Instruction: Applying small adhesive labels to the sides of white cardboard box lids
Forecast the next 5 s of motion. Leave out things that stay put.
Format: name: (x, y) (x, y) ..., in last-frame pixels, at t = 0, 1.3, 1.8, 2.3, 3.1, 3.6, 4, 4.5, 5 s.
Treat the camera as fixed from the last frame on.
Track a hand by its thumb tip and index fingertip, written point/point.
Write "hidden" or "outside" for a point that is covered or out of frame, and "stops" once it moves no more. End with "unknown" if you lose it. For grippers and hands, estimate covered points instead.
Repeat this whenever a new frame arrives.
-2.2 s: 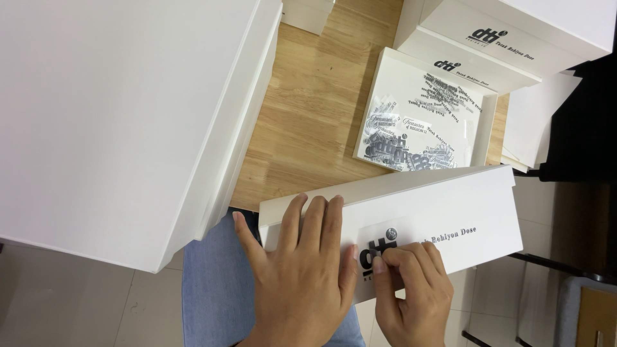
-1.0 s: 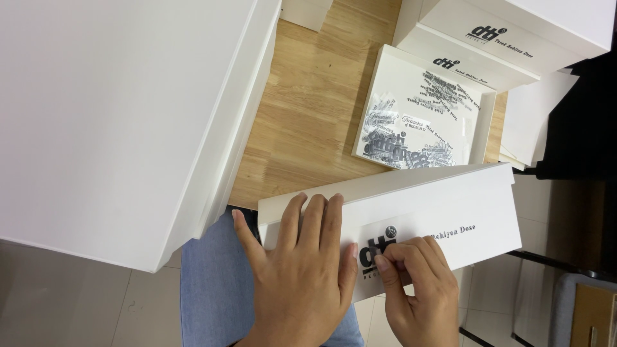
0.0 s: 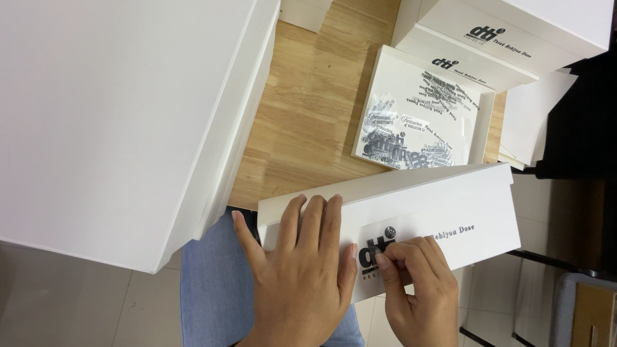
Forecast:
white cardboard box with lid: (390, 228) (397, 238) (409, 238) (420, 225) (411, 218) (388, 222) (380, 224) (383, 230) (386, 239)
dti logo label with clear transfer film: (379, 251) (382, 254) (390, 254) (397, 243) (396, 238) (386, 242) (380, 245) (383, 251) (384, 258)
left hand: (351, 244)/(337, 199) (370, 262)/(339, 203) (372, 257)/(379, 262) (370, 243)/(374, 263) (378, 242)/(376, 255) (367, 252)/(368, 260) (358, 255)/(365, 261) (360, 258)/(366, 266) (365, 266)/(370, 267)
right hand: (383, 252)/(385, 265) (377, 261)/(384, 268) (385, 285)/(383, 267) (488, 265)/(475, 260) (500, 254)/(526, 249) (404, 244)/(422, 217) (401, 238)/(410, 219) (400, 238)/(408, 220) (400, 244)/(407, 226)

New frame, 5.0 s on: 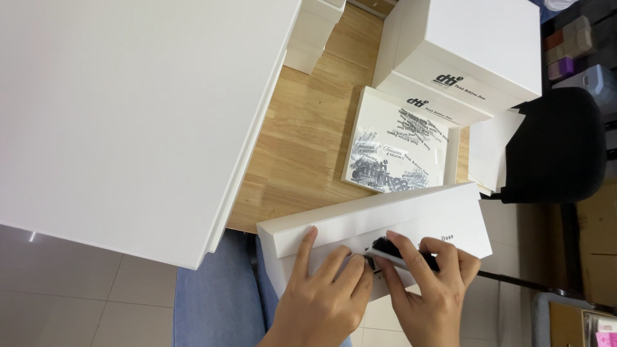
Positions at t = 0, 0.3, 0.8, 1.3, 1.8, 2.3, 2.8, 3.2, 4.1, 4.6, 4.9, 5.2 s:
white cardboard box with lid: (376, 242) (377, 245) (376, 246) (376, 248) (379, 248) (405, 239) (408, 237) (398, 228) (388, 222) stops
dti logo label with clear transfer film: (375, 258) (374, 262) (373, 263) (371, 263) (377, 259) (390, 250) (394, 252) (382, 249) (379, 247) stops
black felt-edged squeegee: (403, 254) (402, 256) (400, 255) (399, 257) (462, 260) hidden hidden hidden hidden hidden hidden hidden
left hand: (359, 265)/(363, 268) (356, 263)/(362, 268) (351, 263)/(360, 270) (351, 265)/(359, 271) (357, 260)/(359, 272) (369, 250)/(368, 266) (380, 256)/(377, 270) (370, 255)/(374, 261) (371, 259)/(374, 255) (375, 259)/(374, 256) (369, 256)/(372, 255) (365, 253)/(372, 253)
right hand: (387, 251)/(392, 233) (387, 250)/(390, 235) (384, 251)/(389, 236) (383, 252)/(385, 236) (441, 256)/(472, 242) (412, 253)/(431, 248) (451, 279)/(477, 272) (371, 267)/(377, 267) (376, 262)/(378, 269) (381, 261)/(382, 270) stops

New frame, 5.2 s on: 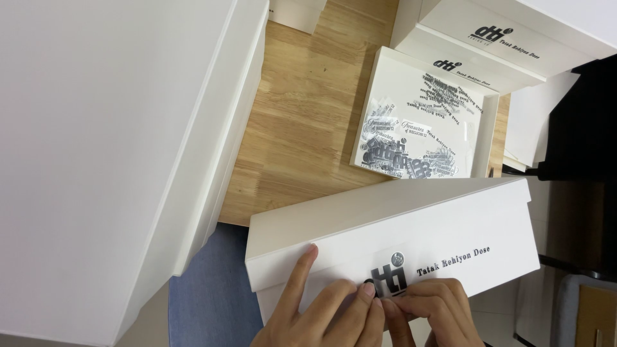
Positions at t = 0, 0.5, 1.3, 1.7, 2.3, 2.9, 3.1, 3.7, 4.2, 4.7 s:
white cardboard box with lid: (395, 254) (393, 252) (393, 254) (392, 253) (393, 253) (392, 252) (393, 252) (401, 244) (404, 239) (406, 238)
left hand: (366, 301)/(376, 302) (368, 299)/(364, 309) (367, 299)/(366, 306) (365, 297)/(366, 303) (371, 299)/(367, 303) (369, 294)/(367, 300) (370, 293)/(367, 298) (372, 274)/(345, 198) (371, 267)/(345, 202) (367, 269)/(345, 202)
right hand: (388, 293)/(389, 307) (383, 285)/(389, 302) (388, 283)/(394, 299) (388, 281)/(393, 296) (392, 282)/(395, 296) (393, 278)/(397, 294) (394, 277)/(397, 294) (390, 280)/(396, 295) (390, 284)/(396, 293) (388, 288)/(396, 295)

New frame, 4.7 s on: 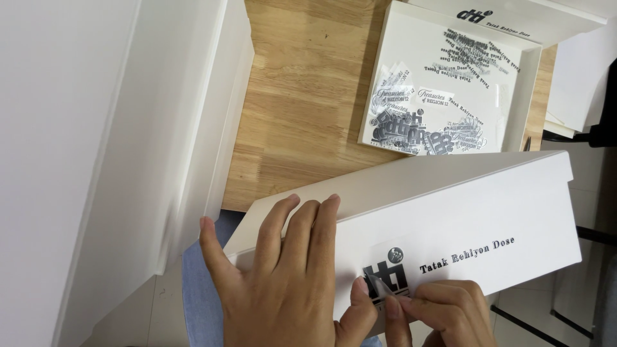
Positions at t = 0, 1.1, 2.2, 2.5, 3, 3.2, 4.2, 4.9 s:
white cardboard box with lid: (404, 245) (404, 243) (404, 244) (403, 248) (382, 256) (380, 256) (383, 257) (384, 260)
left hand: (357, 280)/(329, 200) (350, 276)/(331, 205) (365, 275)/(336, 207) (352, 274)/(332, 208) (341, 271)/(322, 215) (339, 268)/(322, 214) (339, 270)/(324, 219) (339, 275)/(324, 222)
right hand: (389, 296)/(398, 305) (391, 294)/(400, 308) (395, 295)/(405, 307) (396, 299)/(417, 287) (401, 295)/(423, 289) (400, 293)/(425, 290) (397, 293)/(431, 291) (399, 296)/(429, 300)

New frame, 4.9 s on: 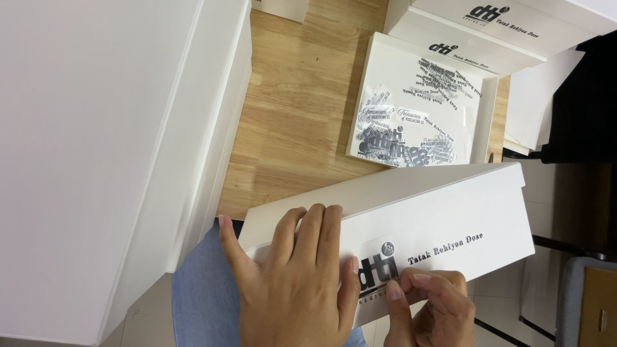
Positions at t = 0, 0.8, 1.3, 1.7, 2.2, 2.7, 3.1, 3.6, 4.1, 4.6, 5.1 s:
white cardboard box with lid: (388, 241) (389, 242) (388, 244) (388, 244) (387, 246) (384, 254) (376, 259) (375, 253) (379, 254) stops
left hand: (349, 255)/(335, 211) (350, 255)/(335, 211) (350, 257)/(333, 213) (349, 256)/(333, 214) (352, 262)/(331, 217) (363, 270)/(330, 215) (354, 268)/(327, 217) stops
right hand: (395, 281)/(423, 279) (395, 279)/(419, 281) (395, 281)/(418, 282) (393, 280)/(419, 284) (392, 282)/(419, 285) (377, 307)/(390, 288) (381, 270)/(384, 291) (388, 267)/(389, 291) (391, 266)/(392, 292) stops

